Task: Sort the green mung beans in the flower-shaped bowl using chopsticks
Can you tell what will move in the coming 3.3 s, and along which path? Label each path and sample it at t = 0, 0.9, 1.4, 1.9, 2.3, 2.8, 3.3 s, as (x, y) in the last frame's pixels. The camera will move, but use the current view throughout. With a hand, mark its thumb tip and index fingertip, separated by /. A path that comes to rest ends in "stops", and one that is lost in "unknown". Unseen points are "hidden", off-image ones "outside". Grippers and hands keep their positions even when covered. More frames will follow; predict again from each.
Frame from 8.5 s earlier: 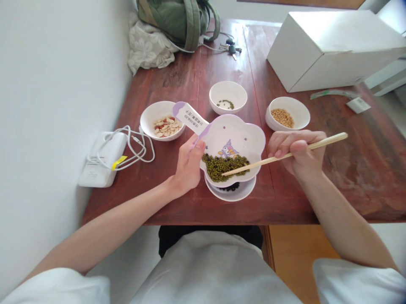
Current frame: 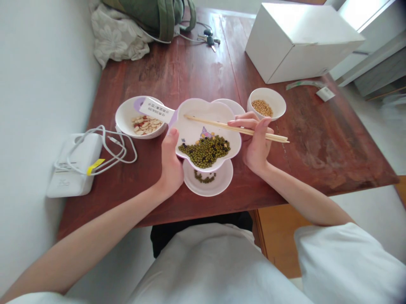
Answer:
right hand: (269, 116)/(230, 125) (270, 109)/(233, 120) (264, 113)/(231, 123) (253, 117)/(227, 124) (252, 117)/(228, 124) stops

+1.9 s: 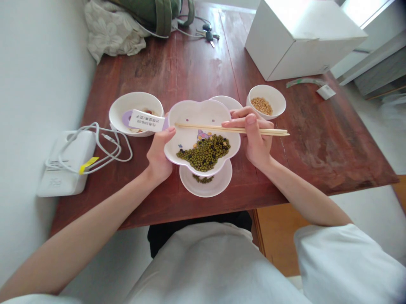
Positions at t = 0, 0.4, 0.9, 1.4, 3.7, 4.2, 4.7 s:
pair of wooden chopsticks: (233, 129) (233, 128) (232, 129) (234, 129) (264, 134) (260, 139) (260, 141)
right hand: (251, 115)/(225, 122) (250, 115)/(225, 121) (249, 116)/(224, 123) (249, 117)/(223, 125) (285, 120)/(254, 145) (283, 123)/(252, 153) (288, 115)/(256, 153)

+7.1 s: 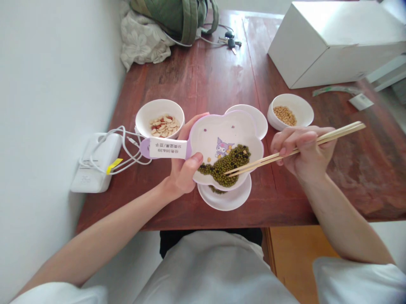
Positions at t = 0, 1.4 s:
pair of wooden chopsticks: (295, 149) (274, 149)
right hand: (310, 135)/(280, 156) (290, 115)/(277, 148)

